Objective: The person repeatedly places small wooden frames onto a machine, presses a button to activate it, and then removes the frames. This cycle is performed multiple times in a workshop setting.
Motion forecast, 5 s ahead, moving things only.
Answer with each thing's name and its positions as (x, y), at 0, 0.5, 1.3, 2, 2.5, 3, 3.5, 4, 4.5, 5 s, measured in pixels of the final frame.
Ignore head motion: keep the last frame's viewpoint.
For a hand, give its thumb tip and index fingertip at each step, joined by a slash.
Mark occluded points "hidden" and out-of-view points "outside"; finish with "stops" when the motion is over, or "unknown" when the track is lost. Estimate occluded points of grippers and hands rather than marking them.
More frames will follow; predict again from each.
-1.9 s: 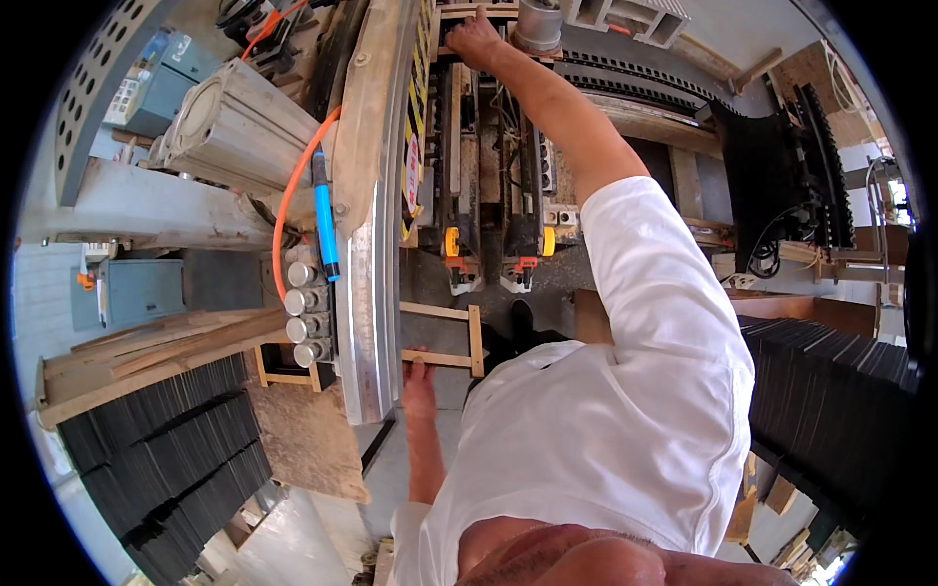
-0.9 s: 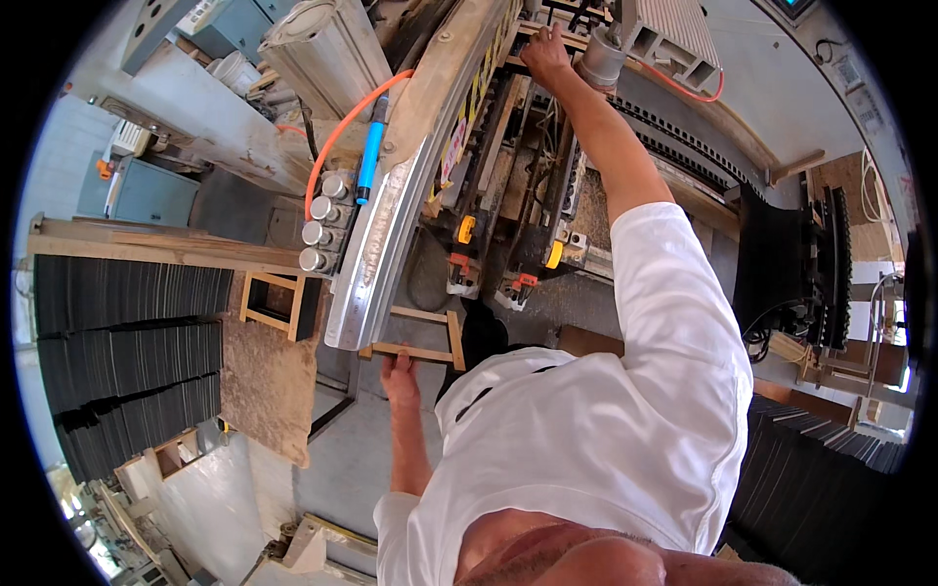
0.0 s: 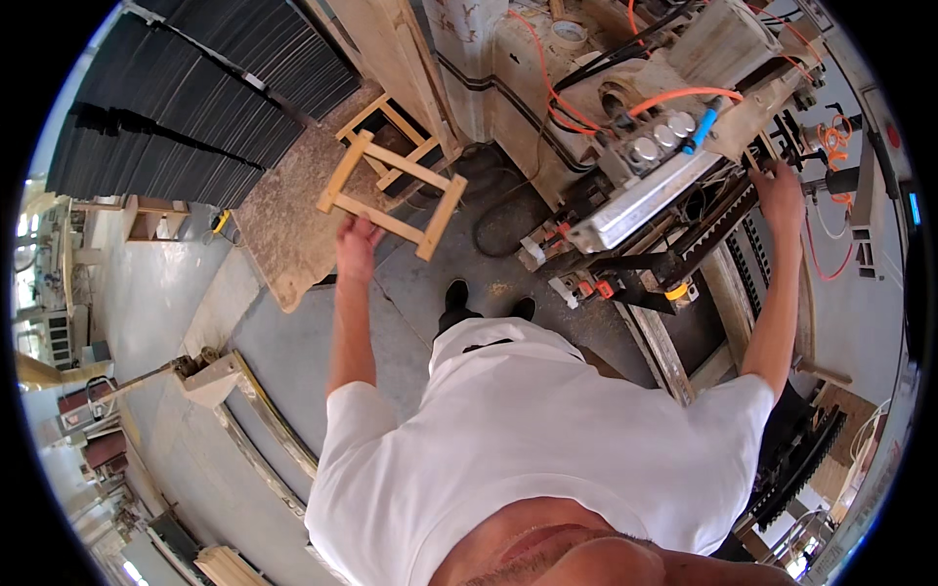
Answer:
small wooden frame: (391, 192) (379, 146) (386, 133) stops
small wooden frame: (772, 173) (772, 176) (771, 181) (771, 181) (771, 181) (754, 154) (733, 219) (712, 215) (635, 300) (553, 257)
small wooden frame: hidden hidden hidden hidden (784, 506) (748, 426) (773, 302) (739, 229) (739, 188) (758, 168)
left hand: (363, 212)/(368, 207) (358, 154)/(351, 157) (411, 168)/(411, 145) (556, 308)/(564, 295) (724, 188)/(722, 192) (733, 141)/(721, 141) (688, 202)/(690, 209) (668, 205)/(672, 202) (567, 297)/(580, 284) (499, 261)/(508, 248)
right hand: (757, 172)/(769, 168) (553, 377)/(562, 372) (659, 470)/(674, 468) unknown

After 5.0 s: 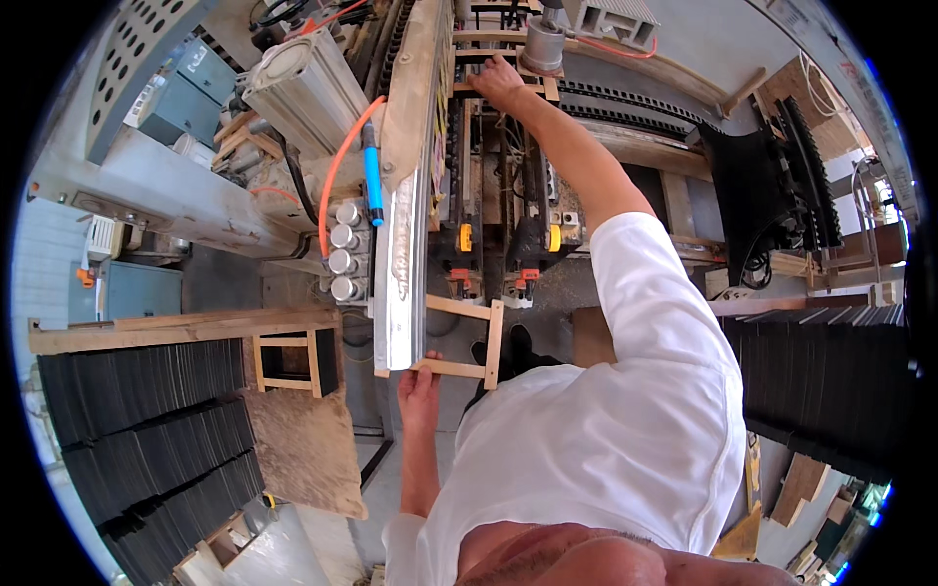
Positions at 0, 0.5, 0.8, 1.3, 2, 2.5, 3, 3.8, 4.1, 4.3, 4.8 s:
small wooden frame: (443, 338) (441, 339) (446, 332) (451, 336) (443, 355) (401, 380) (292, 390) (283, 364) stops
small wooden frame: (501, 70) (494, 58) (493, 56) (488, 54) (489, 53) (498, 44) (501, 52) (509, 74) stops
left hand: (426, 368)/(423, 352) (433, 368)/(428, 357) (437, 361)/(432, 351) (441, 362)/(435, 353) (437, 377)/(428, 369) (408, 405)/(397, 396) (289, 414)/(289, 408) (349, 366)/(348, 358) (468, 361)/(470, 353) (495, 354)/(495, 347) (500, 267)/(501, 262)
right hand: (489, 89)/(476, 82) (490, 69)/(480, 67) (482, 71)/(472, 65) (481, 71)/(466, 62) (484, 64)/(472, 58) (498, 68)/(493, 54) (503, 247)/(502, 228) (652, 346)/(661, 334) unknown

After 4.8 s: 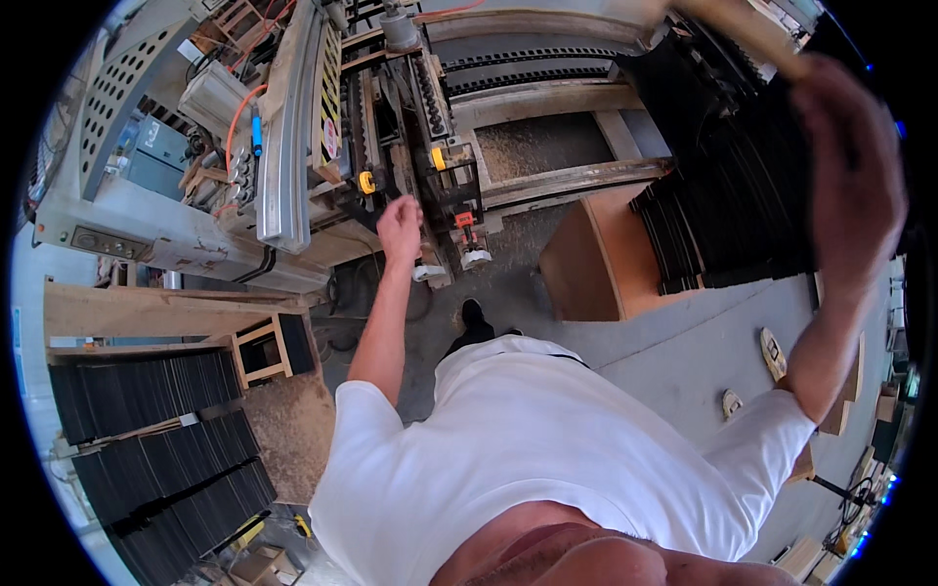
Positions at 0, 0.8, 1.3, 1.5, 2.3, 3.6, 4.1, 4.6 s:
small wooden frame: (369, 48) (375, 50) (392, 74) (397, 104) (403, 145) (374, 240) (387, 246) (388, 256)
small wooden frame: hidden (573, 128) (483, 77) (425, 84) (400, 82) (378, 49) stops
left hand: (410, 201)/(413, 198) (363, 61)/(377, 71) (378, 100)/(386, 107) (400, 140)/(400, 132) (410, 188)/(411, 179) (386, 296)/(383, 289) (394, 295)/(391, 289) (397, 300)/(394, 296)

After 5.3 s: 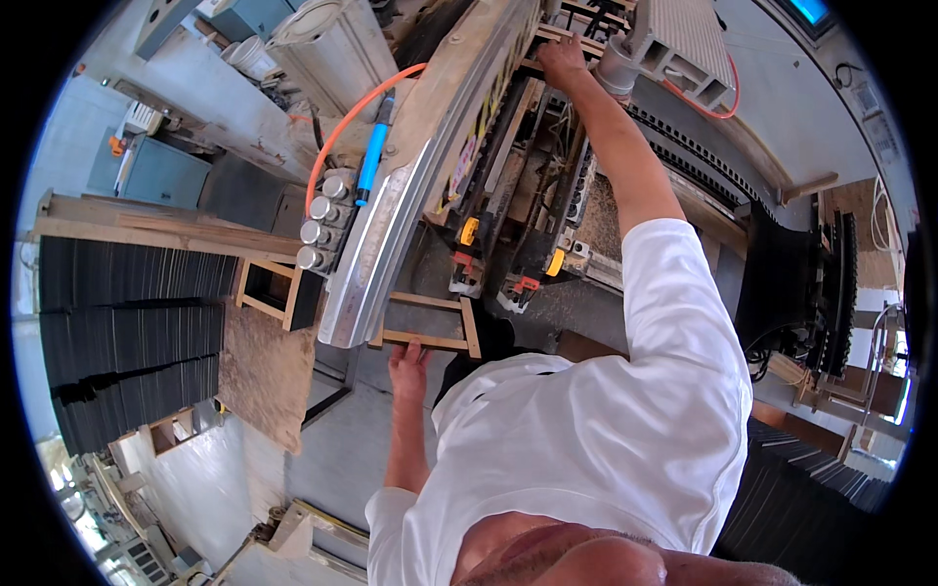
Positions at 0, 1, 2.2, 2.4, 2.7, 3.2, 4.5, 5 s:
small wooden frame: (425, 322) (256, 298) (271, 307) (264, 307) (275, 294) stops
small wooden frame: (564, 54) hidden (545, 49) (545, 49) (545, 49) (545, 49) (556, 140) (546, 180)
small wooden frame: hidden hidden hidden hidden hidden hidden (649, 228) (575, 180)
left hand: (413, 342)/(412, 331) (256, 306)/(261, 304) (291, 302)/(280, 292) (303, 285)/(286, 272) (398, 308)/(393, 292) (525, 296)/(529, 281) (539, 156)/(540, 163) (534, 206)/(536, 198)
right hand: (554, 66)/(549, 50) (499, 300)/(500, 284) (589, 426)/(599, 414) (804, 533)/(822, 534) unknown

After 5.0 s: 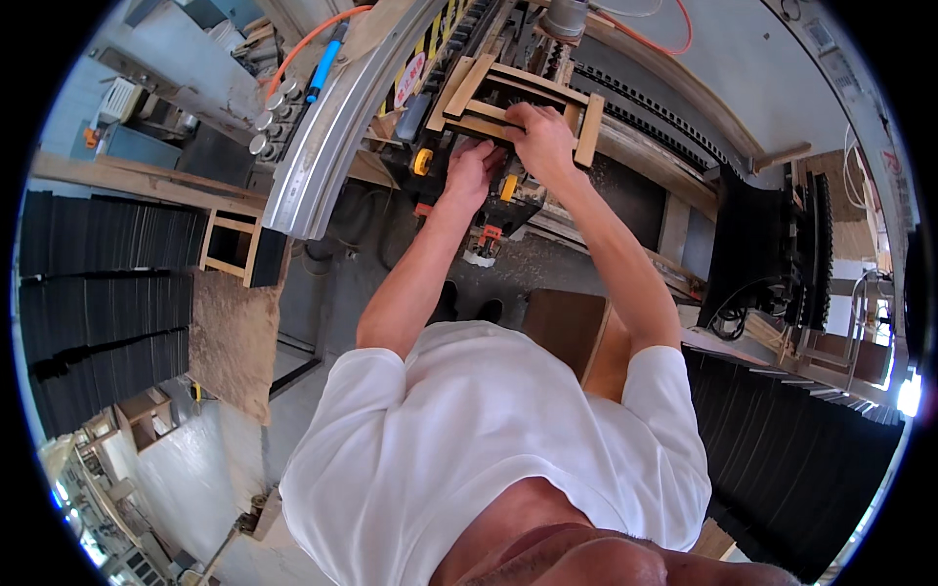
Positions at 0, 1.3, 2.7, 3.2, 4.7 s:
small wooden frame: (498, 111) (445, 226) (397, 264) (384, 276) (239, 244)
small wooden frame: (525, 107) (514, 32) (519, 8) (517, 7) hidden
left hand: (489, 140)/(490, 134) (413, 263)/(419, 243) (386, 292)/(380, 282) (376, 300)/(371, 291) (226, 259)/(218, 264)
right hand: (511, 129)/(515, 120) (505, 50)/(497, 40) (503, 21)/(496, 14) (506, 21)/(501, 14) (492, 334)/(498, 329)

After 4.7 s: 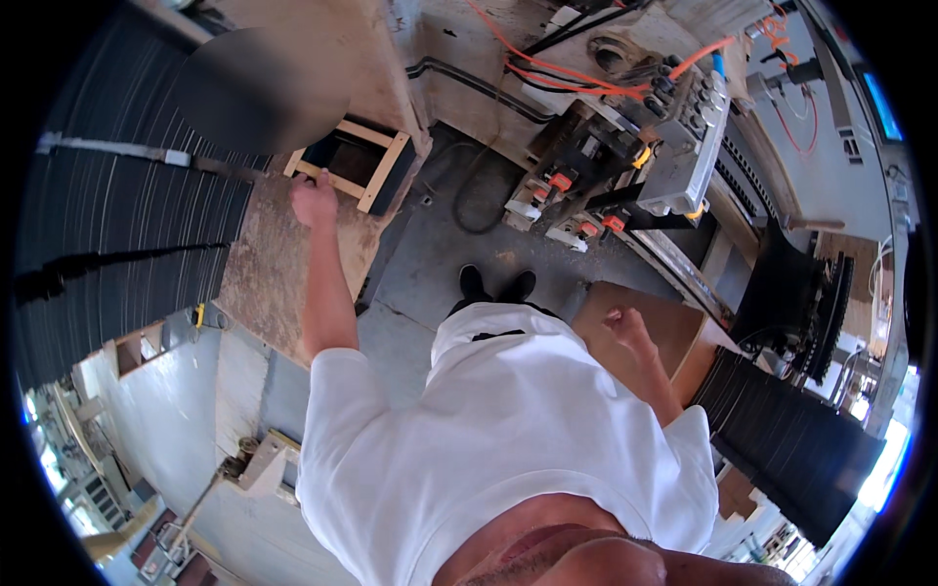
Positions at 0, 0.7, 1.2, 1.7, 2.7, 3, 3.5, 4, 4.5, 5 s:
small wooden frame: hidden hidden (719, 61) (719, 61) (701, 113) (707, 126) (687, 178) (643, 230) (575, 233) (543, 252)
small wooden frame: hidden hidden hidden (878, 445) (765, 188) (716, 137) (702, 111) (699, 79) (714, 82) (708, 47)
left hand: (323, 173)/(307, 177) (432, 183)/(413, 165) (631, 254)/(629, 243) (694, 95)/(690, 100) (677, 122)/(673, 123) (677, 150)/(680, 140) (667, 179)/(663, 167) (607, 243)/(606, 229) (544, 247)/(543, 234) (525, 259)/(520, 252)
right hand: (607, 317)/(611, 313) (730, 327)/(741, 316) (840, 483)/(846, 480) (845, 500)/(853, 490) (750, 208)/(757, 204) (697, 157)/(706, 147) (692, 120)/(696, 107) (695, 101)/(693, 89) (695, 91)/(689, 72) (696, 54)/(690, 45)

